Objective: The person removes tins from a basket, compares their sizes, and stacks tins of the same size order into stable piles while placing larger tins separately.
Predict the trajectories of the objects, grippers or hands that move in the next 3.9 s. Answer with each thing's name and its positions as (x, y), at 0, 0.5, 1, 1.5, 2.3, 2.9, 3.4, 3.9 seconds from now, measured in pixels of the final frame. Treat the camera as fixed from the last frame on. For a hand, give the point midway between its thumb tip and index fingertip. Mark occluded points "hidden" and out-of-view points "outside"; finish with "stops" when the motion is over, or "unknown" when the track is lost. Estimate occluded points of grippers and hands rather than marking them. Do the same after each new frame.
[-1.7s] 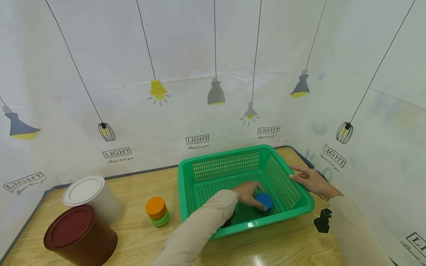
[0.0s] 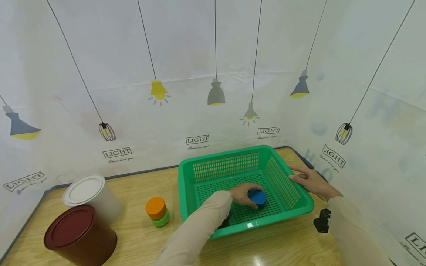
small blue tin: (258, 198) (251, 185) (235, 173) (203, 170) (157, 185) (151, 198) stops
left hand: (259, 195) (253, 183) (238, 172) (208, 168) (165, 180) (158, 191) stops

